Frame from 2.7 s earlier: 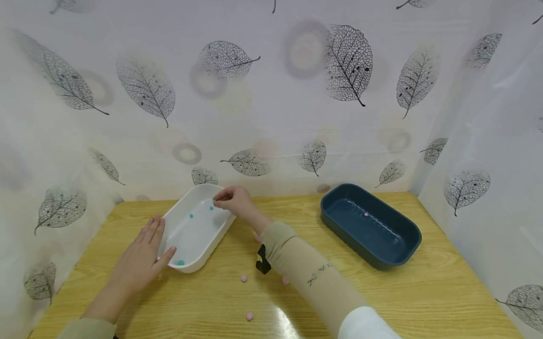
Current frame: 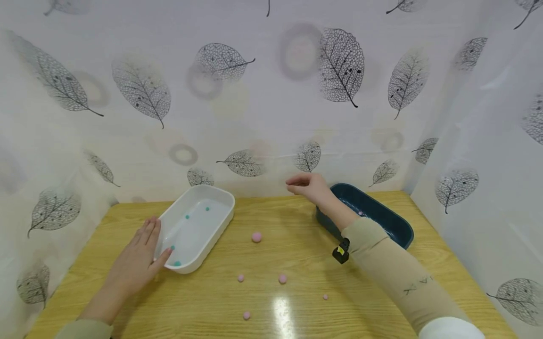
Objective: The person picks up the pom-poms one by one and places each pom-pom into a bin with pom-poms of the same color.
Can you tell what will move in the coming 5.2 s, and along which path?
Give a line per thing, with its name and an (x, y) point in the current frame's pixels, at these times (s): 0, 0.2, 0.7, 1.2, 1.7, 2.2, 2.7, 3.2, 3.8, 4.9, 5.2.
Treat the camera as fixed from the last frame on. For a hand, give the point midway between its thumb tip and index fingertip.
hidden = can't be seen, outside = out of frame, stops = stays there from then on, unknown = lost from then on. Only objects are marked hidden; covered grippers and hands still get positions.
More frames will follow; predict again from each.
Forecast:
left hand: (164, 234) (164, 234) (164, 235) (164, 234) (164, 235) (164, 235) (166, 234) (193, 227) (229, 226) (254, 225) (256, 226)
right hand: (287, 186) (298, 188) (332, 202) (369, 215) (388, 231) (389, 237) unknown

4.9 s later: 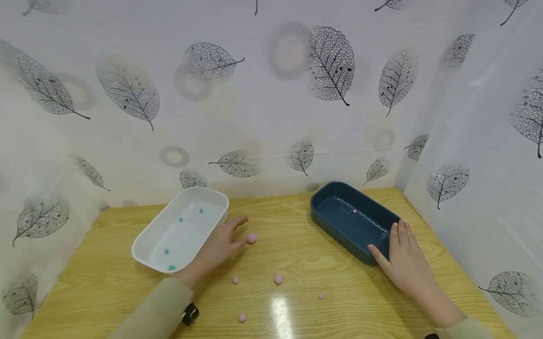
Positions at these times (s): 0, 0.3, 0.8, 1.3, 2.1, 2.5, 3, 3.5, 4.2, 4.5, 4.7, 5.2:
large pink pom-pom: (251, 238) (251, 238) (251, 238) (251, 237) (262, 225) (284, 214) (311, 206) (324, 197) (330, 197) (337, 225) stops
left hand: (248, 226) (250, 227) (251, 235) (253, 237) (264, 226) (287, 215) (315, 207) (327, 198) (332, 198) (328, 194) (325, 194) (310, 199)

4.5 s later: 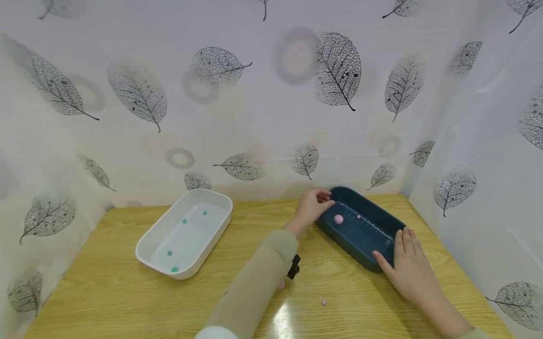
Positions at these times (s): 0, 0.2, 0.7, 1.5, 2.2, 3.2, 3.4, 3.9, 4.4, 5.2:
small pink pom-pom: (238, 284) (238, 284) (238, 284) (238, 284) (238, 284) (238, 284) (238, 284) (239, 284) (249, 263) (294, 220)
left hand: (332, 199) (329, 198) (314, 203) (273, 222) (243, 257) (238, 284) (238, 285) (240, 284) (250, 265) (294, 222)

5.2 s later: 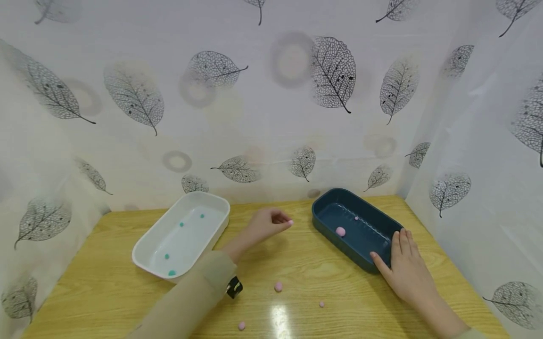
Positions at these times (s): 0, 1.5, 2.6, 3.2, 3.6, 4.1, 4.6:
small pink pom-pom: (291, 222) (328, 202) (336, 206) stops
left hand: (291, 224) (328, 203) (306, 211) (282, 232) (275, 254) (278, 273) (282, 284)

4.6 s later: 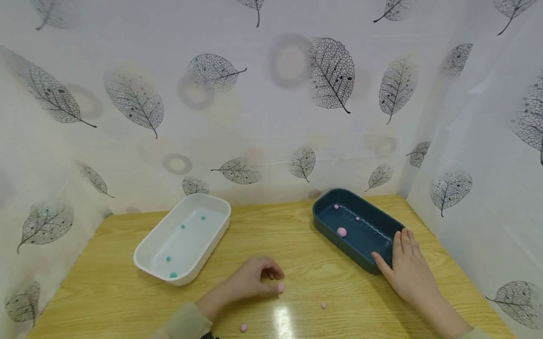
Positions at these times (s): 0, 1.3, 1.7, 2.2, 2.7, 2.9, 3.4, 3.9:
medium pink pom-pom: (281, 288) (281, 275) (284, 264) (294, 248) (310, 225) (317, 220) (325, 210) (328, 203)
left hand: (283, 285) (284, 276) (287, 266) (297, 248) (314, 226) (321, 220) (329, 209) (331, 202)

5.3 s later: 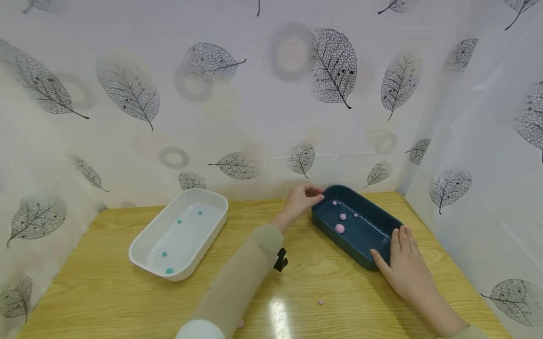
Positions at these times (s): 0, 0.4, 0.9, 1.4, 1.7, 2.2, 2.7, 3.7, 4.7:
small pink pom-pom: (242, 323) (242, 323) (242, 323) (242, 323) (242, 323) (242, 323) (242, 323) (242, 321) (264, 289)
left hand: (323, 195) (309, 199) (285, 216) (258, 248) (250, 276) (246, 306) (247, 320) (247, 325) (267, 290)

